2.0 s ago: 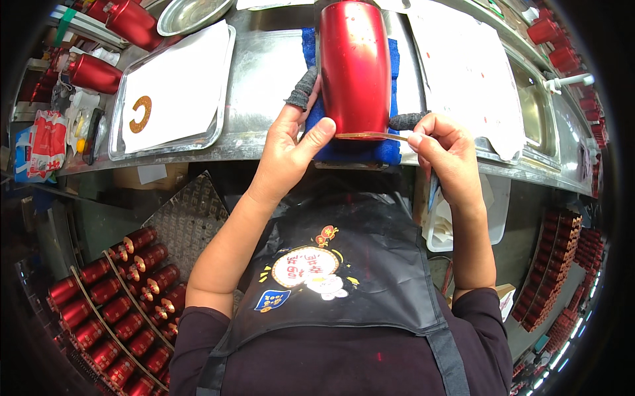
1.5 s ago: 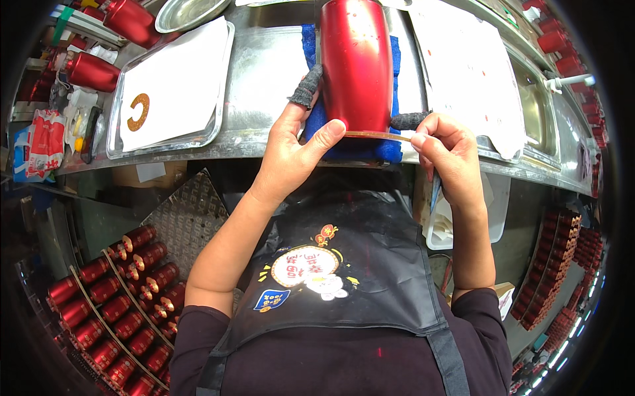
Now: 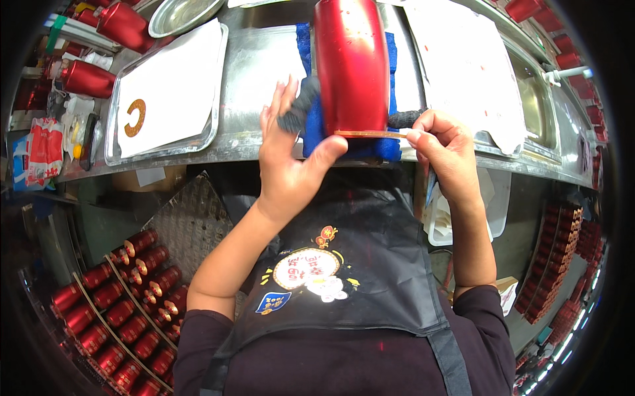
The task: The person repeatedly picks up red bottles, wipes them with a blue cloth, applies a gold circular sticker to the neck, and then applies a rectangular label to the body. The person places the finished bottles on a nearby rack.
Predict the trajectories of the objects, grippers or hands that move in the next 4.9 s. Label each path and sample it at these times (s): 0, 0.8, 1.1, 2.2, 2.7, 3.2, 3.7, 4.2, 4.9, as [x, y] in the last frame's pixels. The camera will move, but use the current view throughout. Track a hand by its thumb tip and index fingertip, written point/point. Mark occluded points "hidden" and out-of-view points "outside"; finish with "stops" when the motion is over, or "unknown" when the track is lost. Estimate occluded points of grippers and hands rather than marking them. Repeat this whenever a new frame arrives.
blue squeegee card: [430, 188] [423, 183] [416, 185] [424, 188] [424, 193] [424, 188] [430, 199] [421, 188] [426, 190]
left hand: [351, 146]/[321, 90] [352, 160]/[354, 136] [365, 142]/[375, 121] [364, 144]/[375, 127] [329, 165]/[321, 129] [341, 155]/[351, 138] [321, 152]/[332, 131] [344, 151]/[363, 135] [326, 161]/[326, 133]
right hand: [410, 129]/[414, 139] [402, 128]/[409, 138] [391, 134]/[396, 139] [391, 137]/[395, 139] [392, 140]/[395, 145] [394, 136]/[396, 142] [401, 140]/[402, 146] [392, 136]/[394, 141] [396, 140]/[397, 145]

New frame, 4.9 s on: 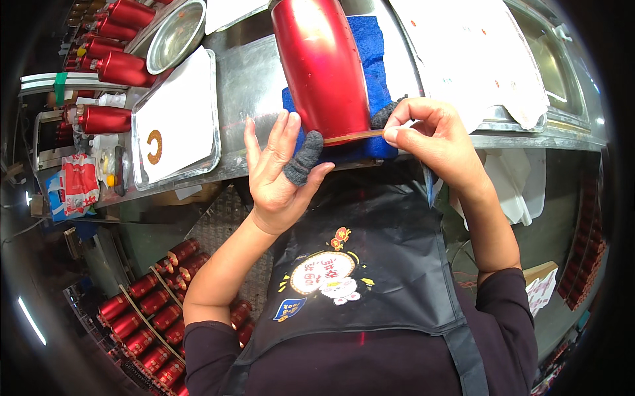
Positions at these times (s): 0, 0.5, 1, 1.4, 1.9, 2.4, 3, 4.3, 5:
red bottle: [320, 69] [321, 60] [321, 71] [321, 67] [317, 69] [319, 65] [318, 68] [321, 64] [319, 55]
thin gold strip decal: [352, 136] [371, 131] [346, 137] [340, 138] [343, 139] [335, 138] [342, 140] [356, 137] hidden
blue squeegee card: [430, 185] [424, 184] [427, 183] [426, 181] [419, 188] [422, 183] [412, 187] [373, 200] hidden
left hand: [326, 165]/[316, 139] [356, 143]/[345, 124] [325, 168]/[311, 140] [339, 156]/[351, 134] [326, 166]/[308, 130] [335, 155]/[343, 137] [323, 165]/[312, 139] [326, 142]/[308, 105] [336, 170]/[322, 149]
right hand: [388, 135]/[392, 139] [382, 134]/[387, 137] [384, 132]/[389, 138] [383, 131]/[388, 135] [377, 135]/[381, 139] [379, 128]/[381, 130] [371, 134]/[375, 138] [342, 136]/[375, 112] [346, 128]/[369, 109]

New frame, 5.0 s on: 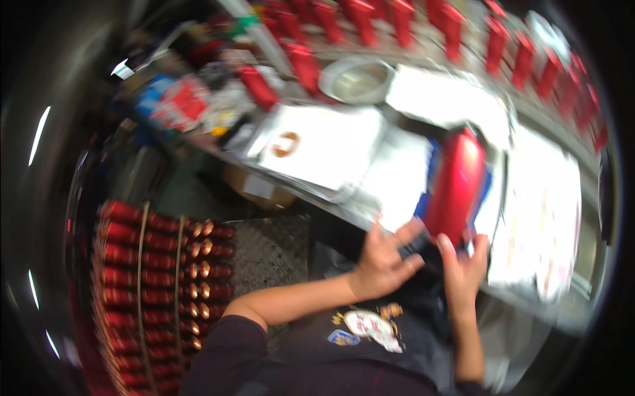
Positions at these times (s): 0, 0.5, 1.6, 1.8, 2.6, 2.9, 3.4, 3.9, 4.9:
red bottle: [456, 183] [465, 180] [460, 189] [461, 191] [460, 191] [460, 182] [457, 192] [456, 193] [446, 203]
thin gold strip decal: hidden hidden [443, 243] [440, 245] [435, 240] [437, 242] [440, 245] [442, 246] [425, 258]
blue squeegee card: hidden hidden [455, 282] [451, 282] [455, 284] [456, 284] [452, 285] [499, 252] [546, 207]
left hand: [416, 262]/[418, 243] [445, 259]/[438, 247] [440, 241]/[457, 200] [448, 243]/[461, 200] [442, 236]/[433, 178] [451, 240]/[478, 206] [443, 245]/[445, 183] [438, 250]/[442, 196] [424, 259]/[423, 198]
right hand: [443, 239]/[461, 236] [469, 232]/[474, 229] [449, 272]/[454, 259] [447, 273]/[447, 260] [448, 271]/[443, 259] [450, 273]/[452, 263] [447, 274]/[448, 263] [430, 281]/[430, 265] [541, 178]/[546, 177]

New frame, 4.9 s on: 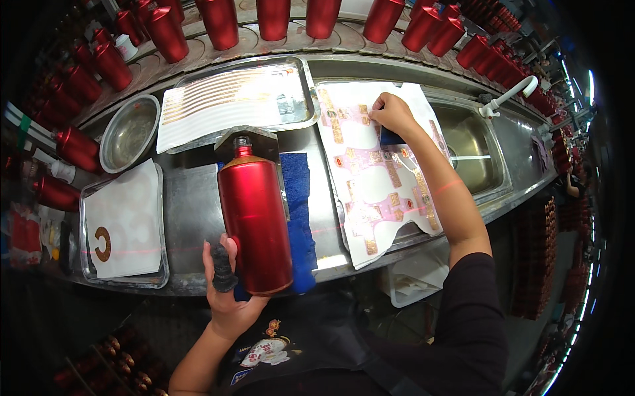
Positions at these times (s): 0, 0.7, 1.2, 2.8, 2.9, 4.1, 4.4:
blue squeegee card: [390, 138] [393, 135] [395, 122] [328, 196] [331, 209] hidden hidden
gold-lettered label decal: [353, 116] [354, 115] [359, 109] [257, 227] [257, 227] [251, 235] [250, 236]
left hand: [273, 286]/[227, 241] [277, 285]/[230, 241] [279, 285]/[234, 240] [243, 260]/[230, 245] [242, 260]/[230, 243] [271, 266]/[249, 212] [271, 267]/[245, 211]
right hand: [371, 115]/[377, 110] [375, 108]/[379, 109] [380, 99]/[384, 98] [269, 158]/[268, 123] [276, 161]/[274, 117] [276, 261]/[262, 202] [278, 262]/[266, 199]

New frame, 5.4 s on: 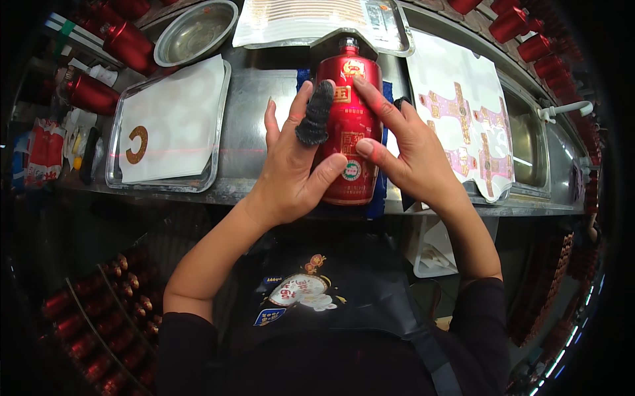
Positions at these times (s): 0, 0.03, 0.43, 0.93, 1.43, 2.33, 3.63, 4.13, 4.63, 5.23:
blue squeegee card: [408, 198] [408, 200] [412, 209] [412, 212] [416, 204] [416, 201] [411, 76] [373, 80] [335, 218] [377, 181]
left hand: [345, 163]/[334, 97] [345, 163]/[333, 96] [332, 173]/[309, 95] [337, 179]/[320, 96] [346, 181]/[334, 100] [346, 184]/[324, 99] [348, 200]/[306, 114] [331, 184]/[297, 113] [303, 206]/[280, 126] [346, 202]/[327, 129]
right hand: [359, 150]/[363, 83] [360, 149]/[364, 83] [367, 174]/[372, 105] [362, 182]/[365, 110] [365, 168]/[370, 94] [386, 147]/[388, 93] [397, 75]/[404, 63] [372, 88]/[368, 71] [346, 216]/[325, 215] [373, 173]/[385, 164]

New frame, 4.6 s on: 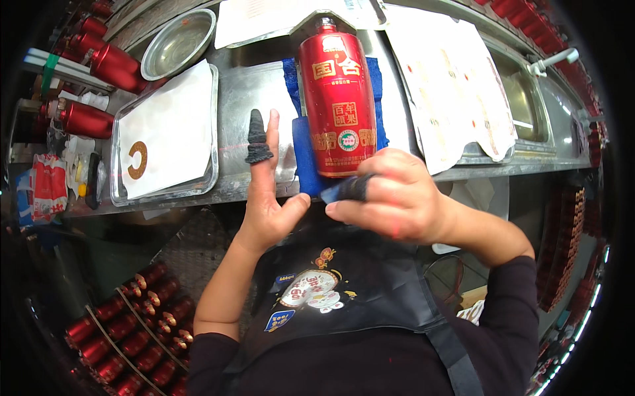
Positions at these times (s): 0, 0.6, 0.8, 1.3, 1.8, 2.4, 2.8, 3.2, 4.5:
red bottle: [338, 103] [341, 103] [340, 103] [338, 102] [337, 100] [332, 105] [328, 106] [323, 102] [336, 103]
thin gold strip decal: [339, 174] [345, 174] [348, 173] [346, 174] [330, 175] [346, 175] [330, 175] [324, 176] [336, 177]
blue squeegee card: [337, 191] [377, 154] [399, 151] [395, 144] [353, 158] [404, 142] [328, 199] [334, 134] [368, 154]
gold-lettered label decal: [342, 101] [337, 102] [325, 103] [319, 102] [364, 101] [357, 104] [354, 106] [348, 87] [357, 102]
left hand: [307, 190]/[271, 114] [350, 180]/[318, 109] [348, 176]/[311, 106] [338, 173]/[294, 92] [352, 169]/[319, 96] [349, 177]/[329, 138] [349, 168]/[312, 124] [353, 164]/[312, 116] [364, 169]/[309, 101]
right hand: [349, 188]/[326, 187] [372, 146]/[383, 136] [385, 137]/[394, 129] [388, 128]/[397, 125] [348, 162]/[349, 142] [393, 136]/[403, 125] [346, 201]/[318, 196] [352, 164]/[327, 153] [360, 150]/[357, 137]

